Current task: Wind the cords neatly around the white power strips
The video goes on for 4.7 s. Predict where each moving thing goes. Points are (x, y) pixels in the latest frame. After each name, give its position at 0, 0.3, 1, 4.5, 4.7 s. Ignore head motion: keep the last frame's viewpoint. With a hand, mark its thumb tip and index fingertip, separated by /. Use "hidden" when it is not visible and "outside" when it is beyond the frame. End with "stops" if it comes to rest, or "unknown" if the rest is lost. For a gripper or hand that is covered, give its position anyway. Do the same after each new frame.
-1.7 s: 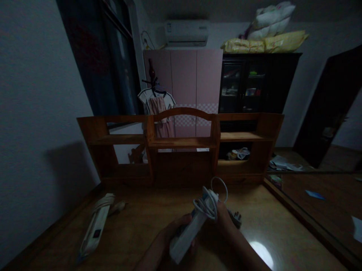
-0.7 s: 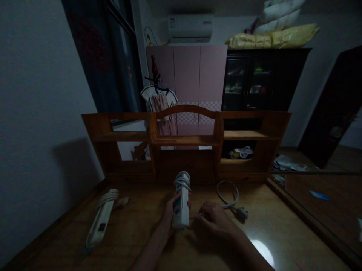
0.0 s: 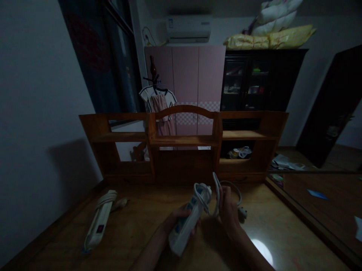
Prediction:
white power strip with blue sockets and cord: (190, 219) (187, 208) (180, 201) (177, 199) (171, 197)
left hand: (192, 210)/(198, 212) (188, 198)/(194, 202) (179, 192)/(186, 190) unknown
right hand: (220, 192)/(219, 192) (229, 190)/(227, 187) (219, 193)/(217, 190) (216, 197)/(218, 191) (212, 199)/(212, 193)

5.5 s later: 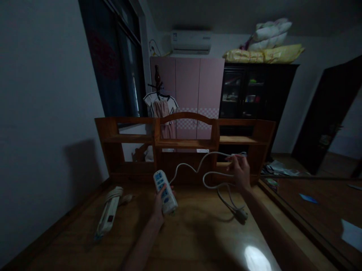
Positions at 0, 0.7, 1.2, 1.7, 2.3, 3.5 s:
white power strip with blue sockets and cord: (165, 193) (143, 211) (178, 259) (180, 249) (171, 243) (144, 241)
left hand: (166, 186)/(168, 187) (145, 203)/(150, 197) (184, 246)/(181, 222) (187, 255)/(181, 230) (176, 249)/(184, 243) (143, 226)/(149, 225)
right hand: (235, 158)/(234, 158) (239, 162)/(239, 158) (271, 47)/(242, 60) (240, 156)/(240, 157) (203, 218)/(200, 205) (222, 202)/(228, 198)

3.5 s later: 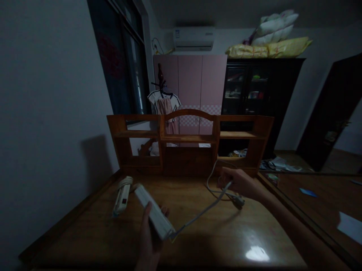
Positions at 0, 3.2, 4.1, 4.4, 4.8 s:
white power strip with blue sockets and cord: (154, 213) (184, 175) (181, 184) (181, 184) (172, 179)
left hand: (153, 203)/(157, 203) (189, 182)/(185, 171) (183, 178)/(181, 177) (182, 178)/(177, 175) (173, 174)/(167, 173)
right hand: (220, 185)/(225, 183) (192, 166)/(191, 167) (186, 171)/(188, 176) (189, 172)/(189, 174) (192, 166)/(190, 168)

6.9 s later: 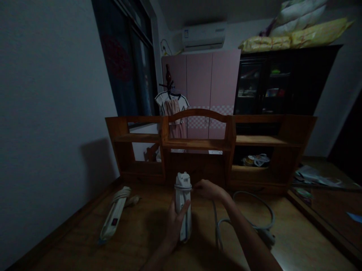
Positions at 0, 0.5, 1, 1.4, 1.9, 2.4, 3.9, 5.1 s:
white power strip with blue sockets and cord: (183, 206) (169, 202) (179, 206) (178, 204) (177, 202) (185, 199) (215, 210) (191, 205)
left hand: (188, 201)/(184, 194) (172, 193)/(169, 192) (180, 196)/(186, 201) (178, 196)/(187, 198) (177, 195)/(185, 195) (188, 192)/(187, 190) (214, 224)/(212, 202) (195, 197)/(193, 191)
right hand: (194, 191)/(196, 196) (202, 187)/(203, 189) (220, 177)/(218, 170) (193, 195)/(190, 193) (193, 188)/(198, 190) (206, 179)/(209, 180) (210, 202)/(210, 196) (206, 193)/(203, 195)

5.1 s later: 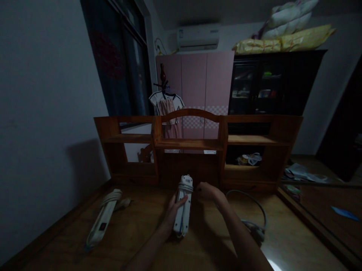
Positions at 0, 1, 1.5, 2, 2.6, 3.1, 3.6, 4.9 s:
white power strip with blue sockets and cord: (184, 205) (176, 197) (190, 195) (186, 198) (203, 211) (196, 202) (184, 206) (179, 201)
left hand: (186, 197)/(185, 192) (180, 190)/(175, 184) unknown
right hand: (199, 194)/(196, 196) (191, 187)/(193, 188) (194, 197)/(193, 200) (192, 195)/(192, 196) (196, 202)/(195, 200) (195, 187)/(194, 189) (192, 189)/(196, 195) (191, 190)/(187, 188)

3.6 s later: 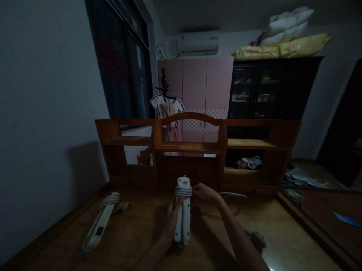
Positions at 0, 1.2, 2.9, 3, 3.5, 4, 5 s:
white power strip with blue sockets and cord: (183, 210) (178, 205) (173, 202) (179, 203) (187, 208) (192, 211) (186, 210)
left hand: (180, 197)/(185, 199) (177, 194)/(180, 196) (176, 192)/(172, 190) (184, 197)/(179, 189) (194, 213)/(190, 199) (197, 217)/(195, 206) (189, 205)/(187, 207)
right hand: (191, 193)/(195, 199) (190, 194)/(186, 192) (186, 191)/(186, 195) stops

